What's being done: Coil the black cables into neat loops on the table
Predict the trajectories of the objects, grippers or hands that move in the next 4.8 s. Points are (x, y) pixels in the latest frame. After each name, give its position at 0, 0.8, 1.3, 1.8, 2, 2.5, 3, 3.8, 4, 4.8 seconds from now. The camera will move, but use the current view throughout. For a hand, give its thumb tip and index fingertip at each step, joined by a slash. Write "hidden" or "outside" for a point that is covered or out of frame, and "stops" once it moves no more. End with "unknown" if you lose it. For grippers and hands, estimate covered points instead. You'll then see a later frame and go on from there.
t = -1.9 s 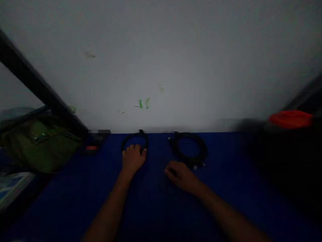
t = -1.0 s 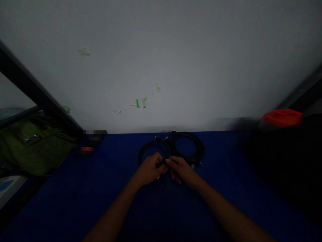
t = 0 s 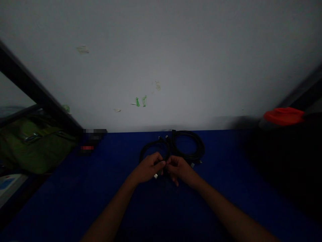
coiled black cable: (154, 154) (154, 153) (154, 154) (154, 153) (154, 152) (149, 150) (148, 150) (151, 156) (150, 157) (148, 156)
left hand: (165, 162)/(163, 165) (166, 159)/(162, 168) (164, 157)/(162, 167) (165, 165)/(163, 168) (165, 163)/(162, 166) (160, 159)/(157, 162) (162, 157)/(156, 160) (164, 155)/(163, 161) (167, 157)/(165, 162) (167, 159)/(166, 162)
right hand: (164, 165)/(167, 167) (169, 165)/(168, 166) (167, 164)/(166, 161) (168, 162)/(168, 163) (168, 159)/(169, 161) (169, 160)/(172, 163) (168, 170)/(168, 174) (165, 162)/(166, 169) (161, 167)/(163, 173) (168, 159)/(167, 165)

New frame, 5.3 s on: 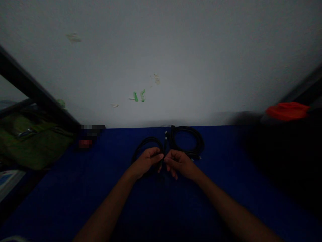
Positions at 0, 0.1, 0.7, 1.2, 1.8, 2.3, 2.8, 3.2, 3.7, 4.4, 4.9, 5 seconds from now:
coiled black cable: (148, 152) (149, 153) (147, 147) (147, 150) (147, 147) (148, 149) (151, 151) (140, 148) (133, 138) (163, 146) (185, 134) (186, 135)
left hand: (167, 154)/(163, 158) (166, 156)/(163, 159) (165, 154)/(162, 155) (164, 155)/(161, 157) (164, 153)/(160, 155) (165, 154)/(161, 158) (167, 166)/(166, 156) (156, 151)/(152, 152) (130, 132)/(123, 145) (153, 142)/(150, 156) (158, 143)/(161, 148) (159, 144)/(161, 149)
right hand: (165, 159)/(168, 163) (165, 162)/(169, 165) (166, 155)/(165, 161) (165, 160)/(166, 163) (166, 155)/(164, 161) (167, 159)/(167, 160) (169, 156)/(167, 157) (170, 153)/(170, 155) (166, 161)/(165, 162) (155, 175)/(163, 172) (176, 147)/(181, 150) (177, 146)/(182, 149)

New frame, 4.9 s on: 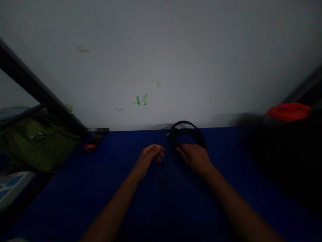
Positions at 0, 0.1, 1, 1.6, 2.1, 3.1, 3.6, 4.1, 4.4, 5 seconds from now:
coiled black cable: (187, 136) (188, 136) (188, 141) (188, 141) (188, 141) (188, 140) (189, 140) (191, 137) (192, 134) (162, 148)
left hand: (160, 145)/(164, 150) (161, 146)/(164, 151) (167, 158)/(162, 166) (169, 162)/(166, 168) (168, 163)/(167, 168) (170, 162)/(167, 169) (169, 161)/(165, 168) (167, 159)/(164, 166) (170, 157)/(166, 164) (151, 141)/(153, 153)
right hand: (178, 149)/(183, 152) (179, 148)/(184, 151) (169, 157)/(175, 166) (168, 157)/(173, 166) (168, 158)/(173, 166) (179, 148)/(180, 146) (179, 146)/(181, 149) (184, 142)/(183, 143) (184, 145)/(182, 145) (162, 171)/(164, 166)

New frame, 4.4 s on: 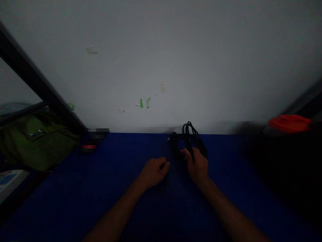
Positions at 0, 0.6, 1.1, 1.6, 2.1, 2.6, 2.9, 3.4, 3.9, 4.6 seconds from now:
coiled black cable: (193, 140) (163, 152) (158, 144) (154, 152) (156, 153) (152, 151) (149, 148) (151, 151) (153, 149) (153, 148)
left hand: (170, 162)/(166, 170) (152, 144)/(154, 157) (150, 146)/(145, 160) (139, 141)/(133, 141) (167, 160)/(163, 165) (164, 157)/(160, 162) (161, 153)/(158, 160) (167, 163)/(163, 164) (164, 159)/(164, 163) (164, 158)/(163, 163)
right hand: (186, 151)/(183, 151) (162, 177)/(164, 172) (175, 157)/(168, 151) (168, 164)/(160, 158) (169, 163)/(161, 155) (172, 160)/(172, 148) (165, 170)/(165, 166) (171, 162)/(169, 163) (168, 164)/(167, 160) (173, 157)/(173, 160)

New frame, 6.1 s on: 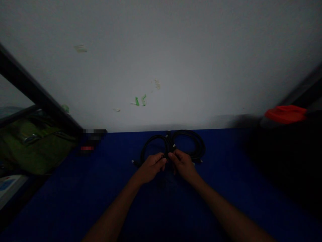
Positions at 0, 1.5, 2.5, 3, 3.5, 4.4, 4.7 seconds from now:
right hand: (169, 153)/(171, 161) (170, 159)/(169, 158) (170, 159)/(168, 160) (168, 159)/(170, 163) (172, 163)/(167, 158) (169, 160)/(171, 163) (168, 161)/(169, 165)

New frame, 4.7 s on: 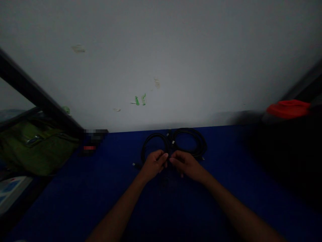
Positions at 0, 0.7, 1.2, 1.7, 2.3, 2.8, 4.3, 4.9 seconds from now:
coiled black cable: (155, 149) (155, 150) (156, 150) (156, 149) (163, 147) (152, 144) (161, 148) (161, 149)
left hand: (170, 153)/(166, 162) (169, 154)/(166, 163) (170, 155)/(167, 163) (169, 154)/(168, 162) (159, 166)/(158, 161) (151, 150)/(147, 155) (166, 158)/(168, 157) (168, 161)/(165, 165)
right hand: (170, 159)/(171, 164) (175, 159)/(170, 159) (169, 160)/(171, 161) (171, 158)/(171, 159) (177, 150)/(178, 152) (168, 166)/(169, 166) (169, 159)/(172, 162) (169, 162)/(172, 164)

